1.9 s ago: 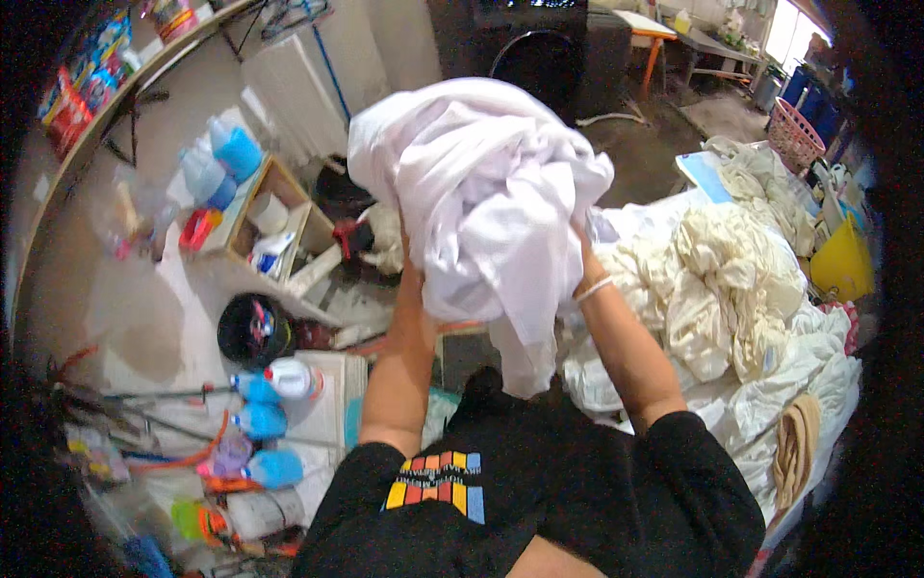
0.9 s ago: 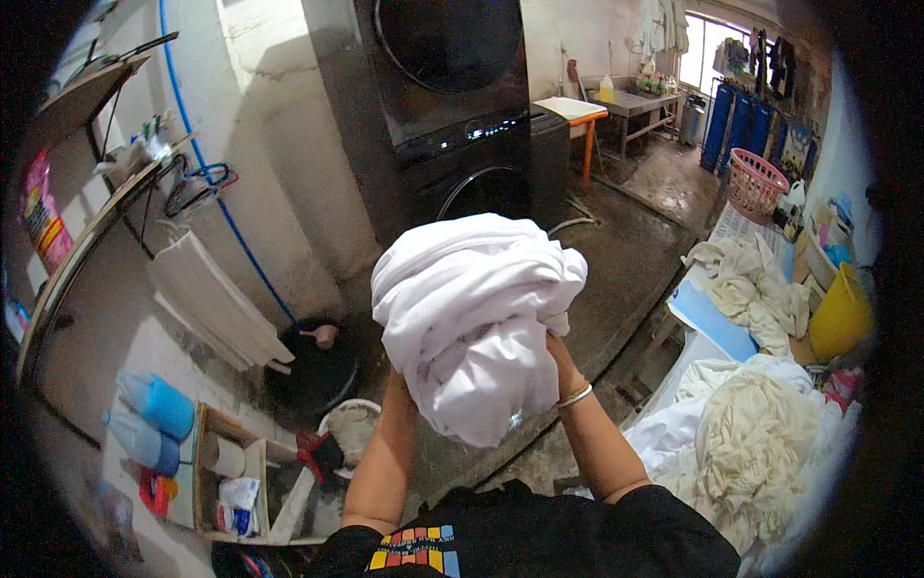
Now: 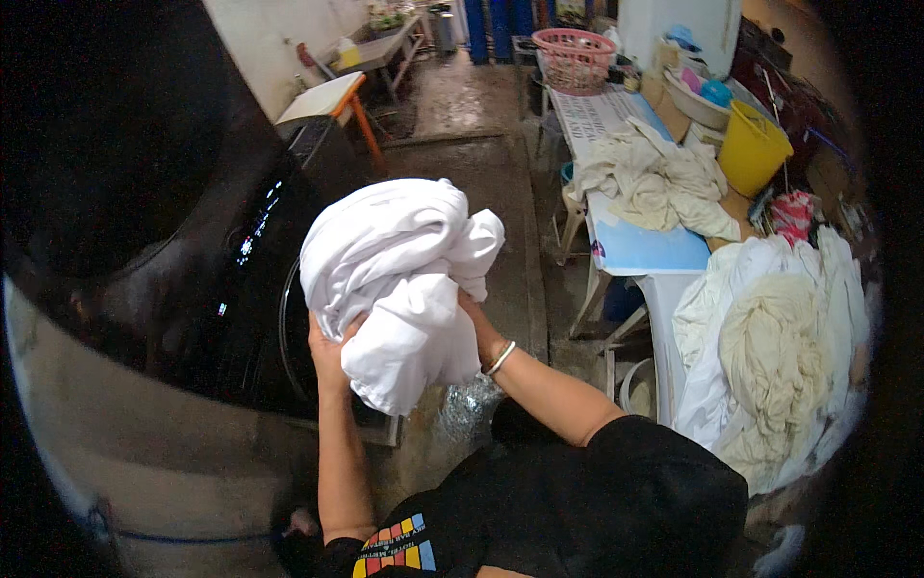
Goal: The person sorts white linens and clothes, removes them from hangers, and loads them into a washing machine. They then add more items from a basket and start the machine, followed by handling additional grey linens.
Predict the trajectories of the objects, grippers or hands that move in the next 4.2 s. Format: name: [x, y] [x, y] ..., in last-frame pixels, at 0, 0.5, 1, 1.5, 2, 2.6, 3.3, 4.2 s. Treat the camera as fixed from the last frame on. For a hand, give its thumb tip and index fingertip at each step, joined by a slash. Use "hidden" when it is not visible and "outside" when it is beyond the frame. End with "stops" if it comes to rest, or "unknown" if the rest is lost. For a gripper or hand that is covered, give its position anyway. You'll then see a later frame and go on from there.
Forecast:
bundled white sheet: [397, 289] [403, 170] [334, 169] [339, 175] [338, 204] [182, 236] hidden hidden
round dark machine door: [94, 144] [94, 144] [94, 144] [130, 168] [87, 294] hidden outside hidden
left hand: [364, 319]/[333, 288] [316, 158]/[297, 149] [238, 60]/[236, 31] [207, 65]/[200, 25] [330, 28]/outside [401, 537]/outside outside [582, 475]/[580, 485]
right hand: [447, 287]/[422, 284] [445, 170]/[408, 179] [358, 199]/[350, 186] [363, 174]/[353, 178] [375, 202]/[362, 207] [174, 150]/[155, 140] [190, 306]/[164, 312] [518, 488]/[518, 492]

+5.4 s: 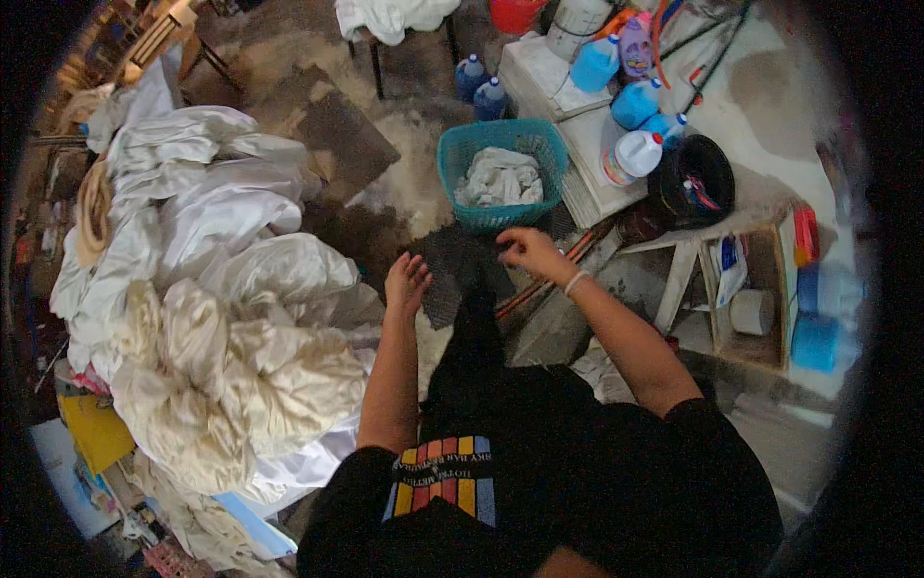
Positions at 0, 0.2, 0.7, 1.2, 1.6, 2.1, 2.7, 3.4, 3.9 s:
teal laundry basket: [501, 173] [501, 173] [511, 162] [509, 175] [496, 179] [441, 119] outside outside outside
crumpled off-white linen: [500, 178] [500, 178] [500, 178] [507, 175] [491, 175] [453, 104] outside outside outside
left hand: [402, 256]/[405, 253] [432, 201]/[429, 200] [454, 215]/[440, 219] [490, 213]/[490, 224] [453, 220]/[450, 226] [374, 185]/[376, 185] [273, 15]/[275, 14] outside outside
right hand: [498, 254]/[501, 243] [514, 165]/[521, 170] [546, 135]/[544, 109] [536, 126]/[536, 112] [532, 118]/[535, 110] [514, 20]/[530, 14] outside outside outside

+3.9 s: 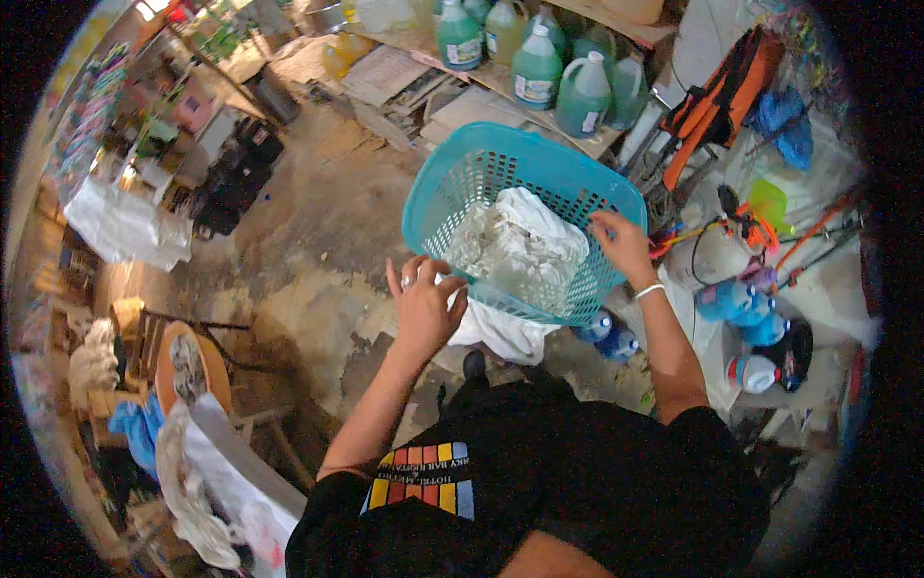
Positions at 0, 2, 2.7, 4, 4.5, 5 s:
teal laundry basket: [520, 224] [503, 191] stops
crumpled off-white linen: [517, 249] [564, 101] [648, 160] [687, 349] [606, 230] [714, 297]
left hand: [461, 297]/[460, 270] outside [597, 63]/[606, 67] [591, 100]/[594, 85] [732, 55]/[755, 31] [572, 250]/[602, 222]
right hand: [591, 228]/[593, 214] [698, 36]/outside unknown

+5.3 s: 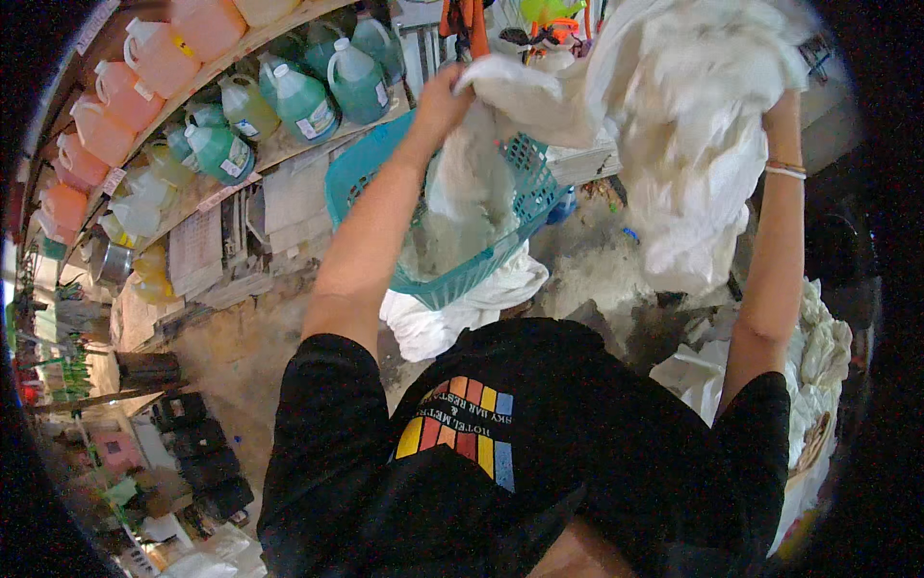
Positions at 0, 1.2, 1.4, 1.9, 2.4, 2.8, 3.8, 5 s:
crumpled off-white linen: [671, 130] [655, 126] [639, 132] [726, 78] [788, 211] [762, 212] [815, 187] [869, 231]
left hand: [479, 91]/[477, 74] [555, 173]/[515, 96] [512, 136]/[503, 94] unknown
right hand: [742, 58]/[751, 33] [775, 54]/[799, 54] [775, 76]/[802, 79] [790, 95]/[805, 84] [796, 205]/[810, 203] [762, 207]/[785, 203] [812, 190]/[824, 203] [839, 224]/[859, 241]

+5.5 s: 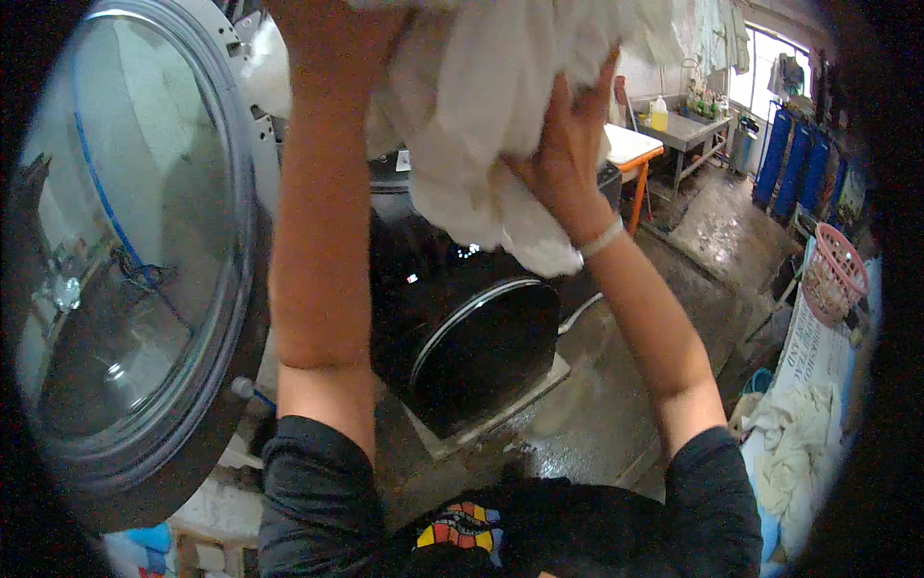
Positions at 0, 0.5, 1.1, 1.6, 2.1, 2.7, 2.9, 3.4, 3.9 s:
crumpled off-white linen: [484, 101] [429, 125] [421, 96] [372, 96] [365, 60] hidden hidden hidden hidden
greyish cream linen: [787, 448] [787, 448] [787, 448] [787, 448] [787, 448] [787, 448] [787, 448] [787, 448] [769, 437]
left hand: [395, 14]/outside [380, 46]/[377, 9] [360, 49]/[379, 27] [339, 112]/[328, 91] [406, 111]/[397, 100] [482, 110]/[476, 99] [492, 110]/[486, 100] [645, 195]/[646, 190] [720, 354]/[727, 347]
right hand: [492, 145]/[536, 63] [420, 65]/[415, 58] [457, 90]/[461, 46] [392, 107]/[393, 93] [389, 91]/[390, 88] [597, 196]/[600, 203] [659, 286]/[659, 292] [748, 396]/[763, 422] [743, 439]/[745, 447]

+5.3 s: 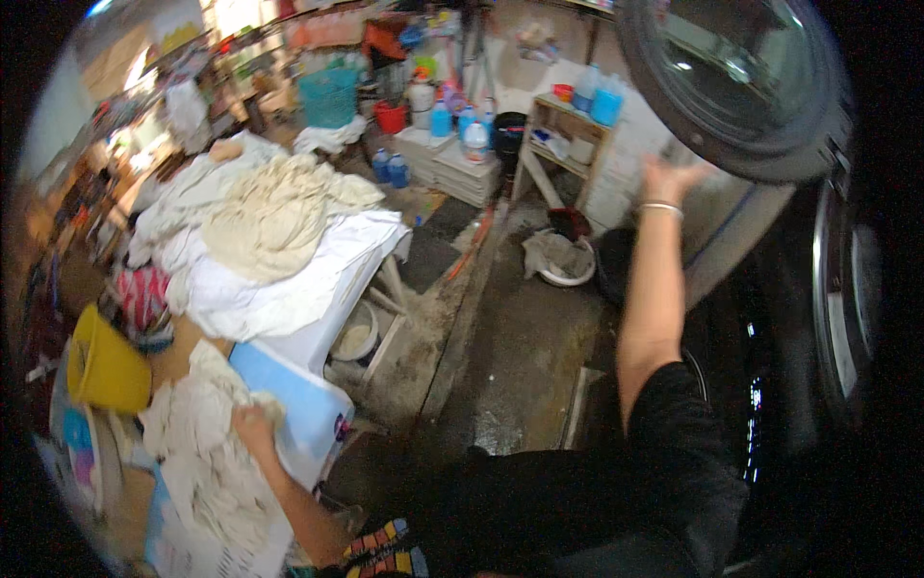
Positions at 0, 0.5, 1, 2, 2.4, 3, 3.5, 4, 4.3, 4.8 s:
round dark machine door: [736, 79] [719, 59] [723, 65] [839, 269] [866, 318] [847, 306] [833, 291] stops
left hand: [258, 407]/[250, 406] [356, 369]/[342, 349] [386, 376]/[380, 353] [740, 328]/[781, 241] [798, 371]/[843, 310] [804, 407]/[843, 350] [698, 358]/[723, 316] [697, 335]/[720, 288] [704, 331]/[726, 290] [711, 340]/[730, 295]
right hand: [715, 168]/[681, 147] [768, 162]/[751, 155] [755, 161]/[786, 136] [818, 333]/[849, 288] unknown

